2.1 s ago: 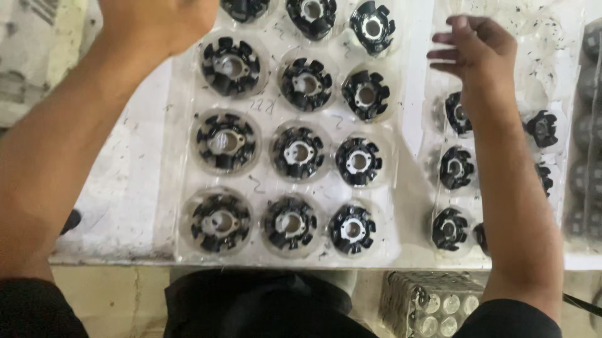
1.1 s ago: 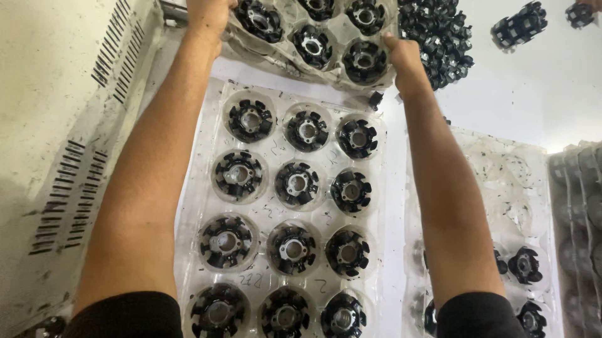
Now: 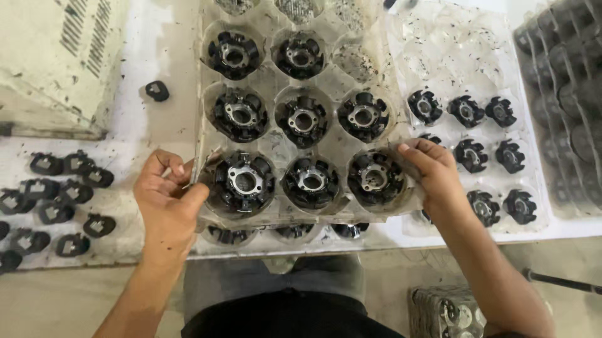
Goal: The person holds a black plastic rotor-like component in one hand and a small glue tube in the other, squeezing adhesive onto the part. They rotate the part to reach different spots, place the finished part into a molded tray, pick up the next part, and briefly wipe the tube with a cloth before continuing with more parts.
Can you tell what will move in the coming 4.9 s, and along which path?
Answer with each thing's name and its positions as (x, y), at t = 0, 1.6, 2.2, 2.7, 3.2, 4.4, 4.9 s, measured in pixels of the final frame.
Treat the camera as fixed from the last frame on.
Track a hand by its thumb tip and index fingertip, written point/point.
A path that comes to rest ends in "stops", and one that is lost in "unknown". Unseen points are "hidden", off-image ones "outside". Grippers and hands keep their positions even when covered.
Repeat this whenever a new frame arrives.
clear molded plastic tray of rotors: (301, 108) (267, 87) stops
black plastic rotor: (233, 56) (215, 71) stops
black plastic rotor: (239, 115) (202, 135) stops
black plastic rotor: (299, 56) (282, 77) stops
right hand: (405, 147)/(401, 147) (248, 225)/(237, 222) unknown

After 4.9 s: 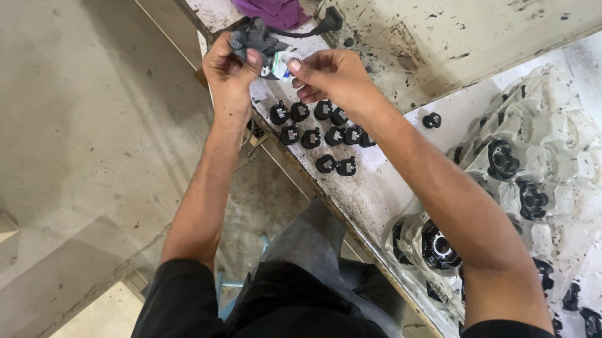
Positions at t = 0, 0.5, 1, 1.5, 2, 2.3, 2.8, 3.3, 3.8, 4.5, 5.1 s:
gray wiping cloth: (252, 41) (258, 50) (270, 75) (277, 85) (287, 88) (294, 91) (309, 99) (320, 113) (327, 129) (325, 130) (351, 156)
small white glue tube: (283, 66) (289, 84) (305, 102) (309, 114) (319, 119) (326, 134) (341, 143) (348, 153) (350, 165) (354, 174) (374, 179)
left hand: (257, 48)/(253, 47) (254, 59)/(251, 57) (277, 87)/(267, 82) (287, 100)/(275, 88) (294, 102)/(278, 92) (299, 108)/(284, 98) (314, 117)/(300, 104) (327, 132)/(311, 115) (337, 156)/(314, 127) (331, 156)/(313, 125) (359, 191)/(330, 155)
right hand: (292, 67)/(297, 71) (305, 91)/(298, 82) (307, 110)/(309, 103) (318, 109)/(323, 114) (316, 125)/(310, 123) (328, 141)/(311, 148) (350, 142)/(326, 149) (355, 148)/(334, 160) (365, 176)/(361, 173) (367, 191)/(350, 185) (386, 193)/(382, 183)

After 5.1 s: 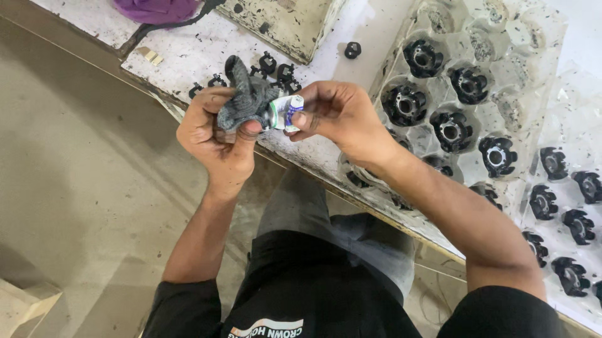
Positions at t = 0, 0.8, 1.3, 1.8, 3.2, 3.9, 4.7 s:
gray wiping cloth: (245, 97) (297, 118) (272, 88) outside hidden hidden hidden
small white glue tube: (284, 113) (327, 146) (348, 120) (412, 172) (510, 246) (503, 166) (484, 176)
black plastic rotor: (423, 58) (423, 58) (423, 58) (423, 58) (430, 59) (451, 79) (506, 129)
left hand: (261, 124)/(232, 104) (304, 129)/(294, 122) (280, 96)/(263, 94) outside (433, 65)/(426, 51) (437, 38)/(462, 45) (504, 117)/(519, 108)
right hand: (298, 120)/(295, 114) (343, 142)/(340, 141) (350, 120)/(354, 114) (411, 175)/(421, 170) (506, 246)/(522, 251) (494, 169)/(523, 170) (471, 170)/(500, 187)

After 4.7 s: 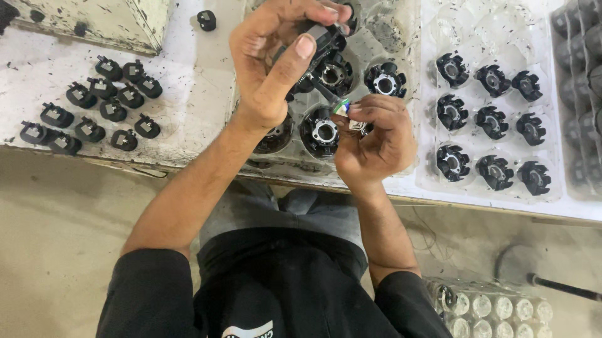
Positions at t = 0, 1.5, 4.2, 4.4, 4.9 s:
small white glue tube: (346, 110) (352, 114) (452, 167) (433, 159) (377, 140)
black plastic rotor: (309, 54) (300, 72) (458, 31) stops
left hand: (307, 42)/(323, 26) (258, 43)/(298, 38) unknown
right hand: (336, 108)/(360, 116) (346, 111)/(368, 118) (443, 164)/(459, 159) (425, 159)/(439, 150) (368, 141)/(384, 129)

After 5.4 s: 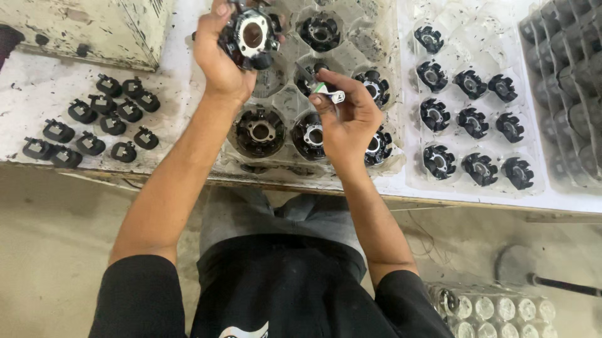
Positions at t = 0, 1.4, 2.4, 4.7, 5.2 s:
small white glue tube: (325, 91) (319, 108) (337, 116) (405, 192) (424, 192)
black plastic rotor: (251, 36) (294, 59) (293, 76) hidden hidden
left hand: (224, 14)/outside (283, 45)/(305, 29) (261, 43)/(301, 46) unknown
right hand: (314, 95)/(326, 74) (311, 112)/(322, 102) (321, 116)/(342, 107) (398, 184)/(412, 186) (417, 187)/(431, 186)

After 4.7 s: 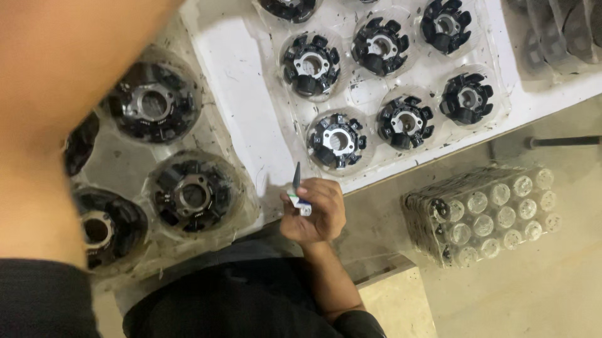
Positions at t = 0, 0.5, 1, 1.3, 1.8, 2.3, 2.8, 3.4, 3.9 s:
small white glue tube: (298, 200) (324, 189) (254, 208) (236, 207) (87, 172) (42, 207) (60, 212) (67, 225) (69, 221)
right hand: (288, 188)/(304, 189) (313, 186)/(330, 179) (245, 212)/(251, 186) (223, 214)/(237, 196) (83, 179)/(65, 159) (30, 213)/(31, 196) (50, 212)/(43, 207) (58, 224)/(54, 225) (53, 230)/(57, 207)

